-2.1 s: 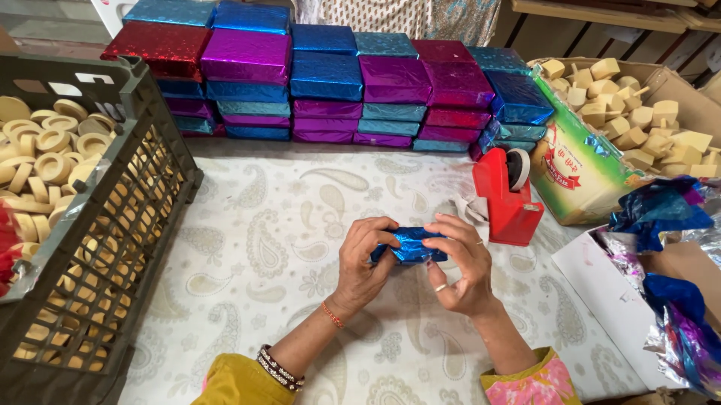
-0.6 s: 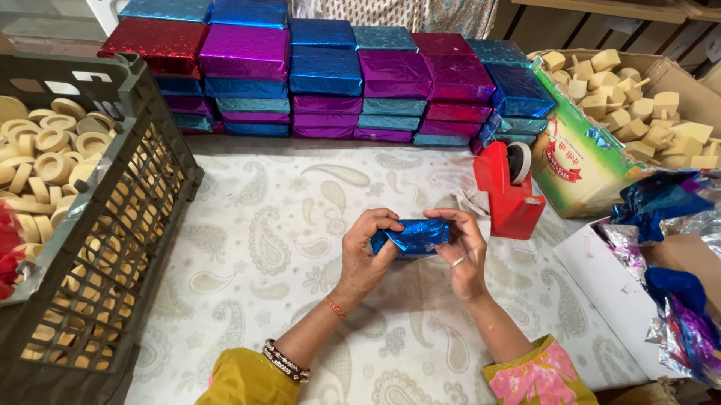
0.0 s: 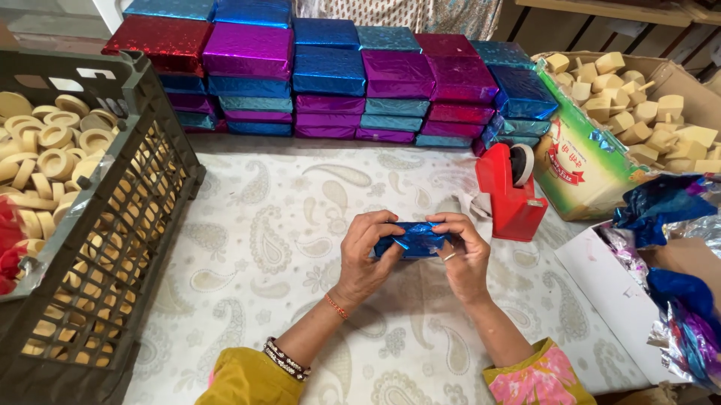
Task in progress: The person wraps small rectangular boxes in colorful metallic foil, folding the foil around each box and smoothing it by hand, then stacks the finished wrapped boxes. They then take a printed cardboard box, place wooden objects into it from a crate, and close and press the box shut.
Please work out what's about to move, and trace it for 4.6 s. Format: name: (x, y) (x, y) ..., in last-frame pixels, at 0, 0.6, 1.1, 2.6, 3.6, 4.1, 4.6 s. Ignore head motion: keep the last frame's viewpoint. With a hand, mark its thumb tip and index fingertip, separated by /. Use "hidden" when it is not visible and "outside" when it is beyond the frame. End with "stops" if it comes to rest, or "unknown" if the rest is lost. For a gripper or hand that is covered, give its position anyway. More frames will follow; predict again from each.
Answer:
blue foil-wrapped box: (412, 240) (411, 240) (412, 238) (414, 228) (414, 226) stops
left hand: (400, 243)/(397, 230) (413, 263)/(401, 224) (410, 260)/(401, 232) (398, 239)/(404, 228) (405, 238)/(405, 229) (403, 230)/(405, 223) (389, 228)/(381, 204)
right hand: (434, 240)/(435, 230) (434, 243)/(436, 232) (428, 245)/(436, 232) (422, 238)/(426, 229) (421, 235)/(429, 236) (419, 231)/(435, 227) (441, 234)/(460, 211)

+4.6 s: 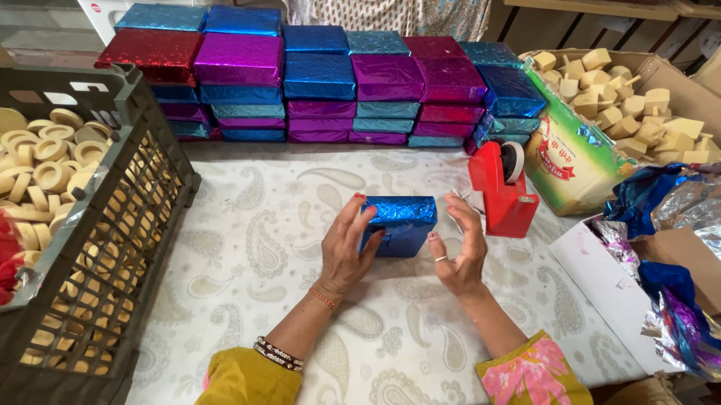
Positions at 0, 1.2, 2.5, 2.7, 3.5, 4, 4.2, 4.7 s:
blue foil-wrapped box: (399, 224) (404, 209) (384, 217) (388, 221) (417, 219) (407, 207) (404, 204) (394, 206)
left hand: (380, 230)/(371, 206) (362, 224)/(349, 197) (366, 229)/(329, 205) (369, 230)/(332, 203) (353, 225)/(352, 203) (366, 225)/(371, 216) (376, 229)/(371, 214) (367, 229)/(359, 208)
right hand: (431, 234)/(448, 210) (425, 238)/(436, 208) (436, 215)/(432, 197) (437, 211)/(426, 207) (448, 215)/(430, 215) (452, 209)/(440, 208) (449, 209)/(443, 206) (440, 215)/(434, 202)

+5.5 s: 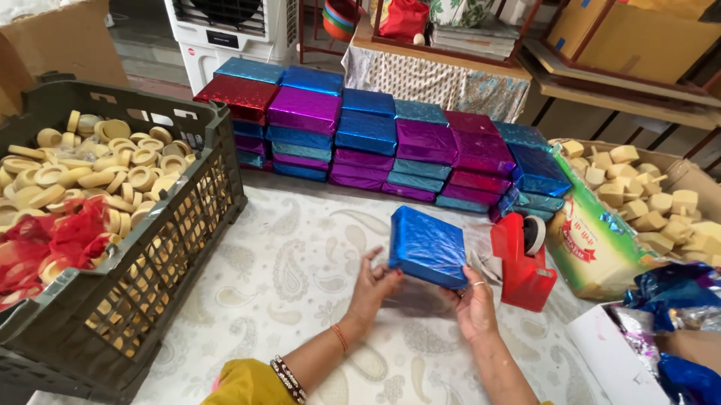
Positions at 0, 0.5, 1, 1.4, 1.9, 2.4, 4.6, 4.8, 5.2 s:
blue foil-wrapped box: (428, 246) (468, 239) (428, 153) (396, 122) (368, 125) stops
left hand: (398, 277)/(384, 250) (414, 340)/(413, 333) (419, 342)/(416, 336) (421, 339)/(423, 338) (420, 343)/(416, 340) (421, 354)/(425, 339) (430, 333)/(434, 326) (426, 332)/(430, 323) (426, 337)/(432, 326)
right hand: (466, 269)/(457, 263) (494, 255)/(472, 250) (459, 155)/(446, 158) (417, 115)/(416, 123) (421, 116)/(418, 124) (388, 169)/(388, 162) unknown

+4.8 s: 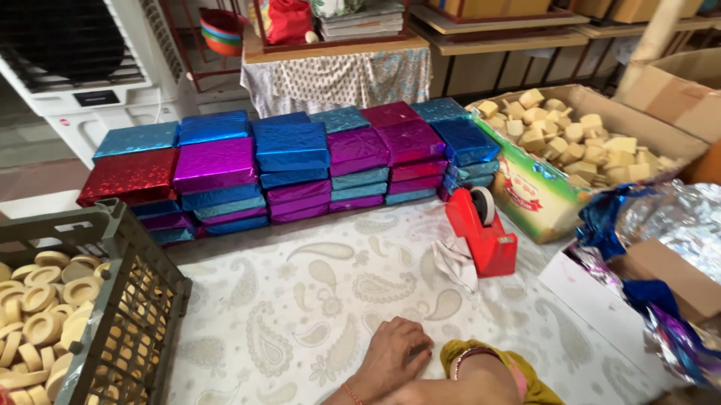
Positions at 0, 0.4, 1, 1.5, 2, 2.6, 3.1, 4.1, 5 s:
left hand: (426, 357)/(427, 345) (428, 364)/(430, 349) (413, 351)/(416, 336) (409, 350)/(412, 335) (417, 354)/(419, 338) (419, 358)/(423, 342) stops
right hand: outside/(299, 403) outside/(421, 364) outside outside outside outside outside outside outside

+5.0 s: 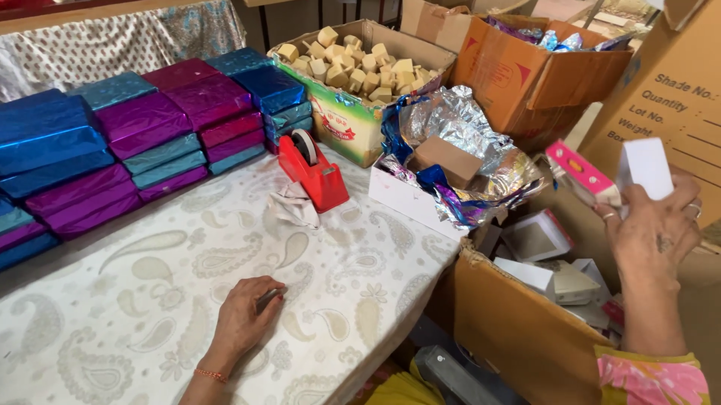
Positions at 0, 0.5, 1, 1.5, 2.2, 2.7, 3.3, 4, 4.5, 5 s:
white cardboard box tray: (646, 169) (439, 207) (244, 270) (279, 233) (305, 254) stops
pink printed box lid: (582, 174) (401, 211) (225, 296) (211, 278) (191, 281) (200, 283) (206, 275) stops
left hand: (279, 301)/(281, 288) (265, 287)/(261, 271) (192, 281)/(182, 257) (159, 287)/(146, 274) (162, 287)/(134, 276) (183, 293)/(159, 281) (195, 309)/(181, 297) (199, 313)/(186, 303) (202, 313)/(190, 303) (206, 312)/(194, 300)
right hand: (601, 218)/(627, 208) (437, 251)/(452, 243) (273, 291)/(269, 285) (290, 233)/(280, 216) (312, 173)/(306, 160) (404, 79)/(410, 70) (407, 85)/(416, 54) (401, 93)/(410, 51) (402, 92)/(415, 60) (405, 91)/(401, 63)

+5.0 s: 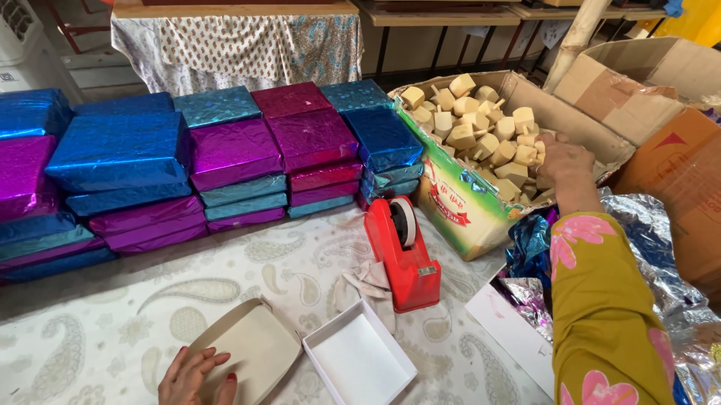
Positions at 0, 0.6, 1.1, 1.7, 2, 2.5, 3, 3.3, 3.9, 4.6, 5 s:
handful of wooden spinning tops: hidden hidden hidden (544, 153) (544, 156) (557, 146) (582, 127) (568, 127) (527, 147) (530, 141) (564, 124)
left hand: (230, 378)/(223, 359) (235, 375)/(225, 361) (237, 373)/(227, 362) (237, 372)/(229, 364) (239, 373)/(230, 365) (240, 372)/(232, 364) (240, 370)/(234, 357) stops
right hand: (534, 172)/(539, 138) (541, 163)/(535, 140) (541, 164)/(544, 144) (529, 163)/(550, 139) (533, 178)/(549, 139) (553, 167)/(560, 135) (559, 148)/(580, 119) (546, 143)/(578, 118) (515, 163)/(533, 132) (520, 165)/(534, 136) (557, 148)/(565, 130)

